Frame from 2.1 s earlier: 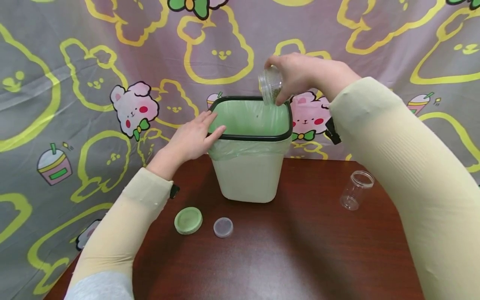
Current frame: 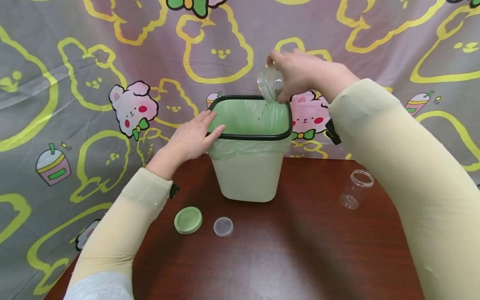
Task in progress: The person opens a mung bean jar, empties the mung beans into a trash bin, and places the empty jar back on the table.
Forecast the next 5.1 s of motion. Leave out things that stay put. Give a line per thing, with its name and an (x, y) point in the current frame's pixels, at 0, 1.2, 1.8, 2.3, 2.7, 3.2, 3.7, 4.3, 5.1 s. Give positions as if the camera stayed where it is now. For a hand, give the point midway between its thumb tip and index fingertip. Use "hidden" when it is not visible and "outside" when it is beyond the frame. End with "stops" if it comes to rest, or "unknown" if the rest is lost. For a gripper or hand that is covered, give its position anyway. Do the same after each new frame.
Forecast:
wide clear mung bean jar: (273, 83) (271, 88) (271, 92) (269, 92) (267, 82) (269, 89) (267, 88) (265, 86) (261, 78)
right hand: (275, 82) (275, 88) (271, 90) (272, 92) (269, 84) (272, 89) (266, 84) (266, 85) (263, 79)

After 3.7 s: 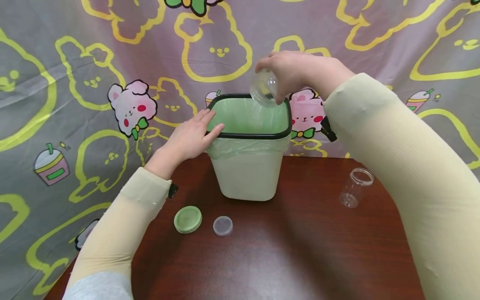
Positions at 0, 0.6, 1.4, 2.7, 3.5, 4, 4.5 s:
wide clear mung bean jar: (266, 87) (264, 85) (260, 76) (270, 82) (283, 74) (284, 73) (287, 71)
right hand: (265, 83) (265, 84) (262, 77) (270, 80) (280, 70) (284, 70) (289, 69)

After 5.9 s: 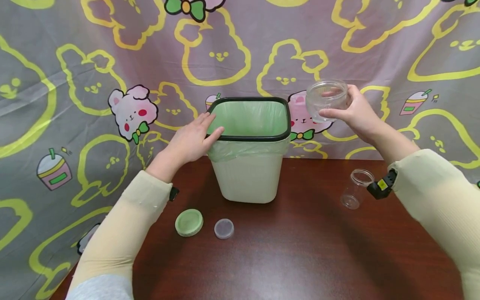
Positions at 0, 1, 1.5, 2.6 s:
wide clear mung bean jar: (327, 101) (331, 150) (325, 171) (319, 195)
right hand: (326, 100) (331, 147) (327, 169) (321, 193)

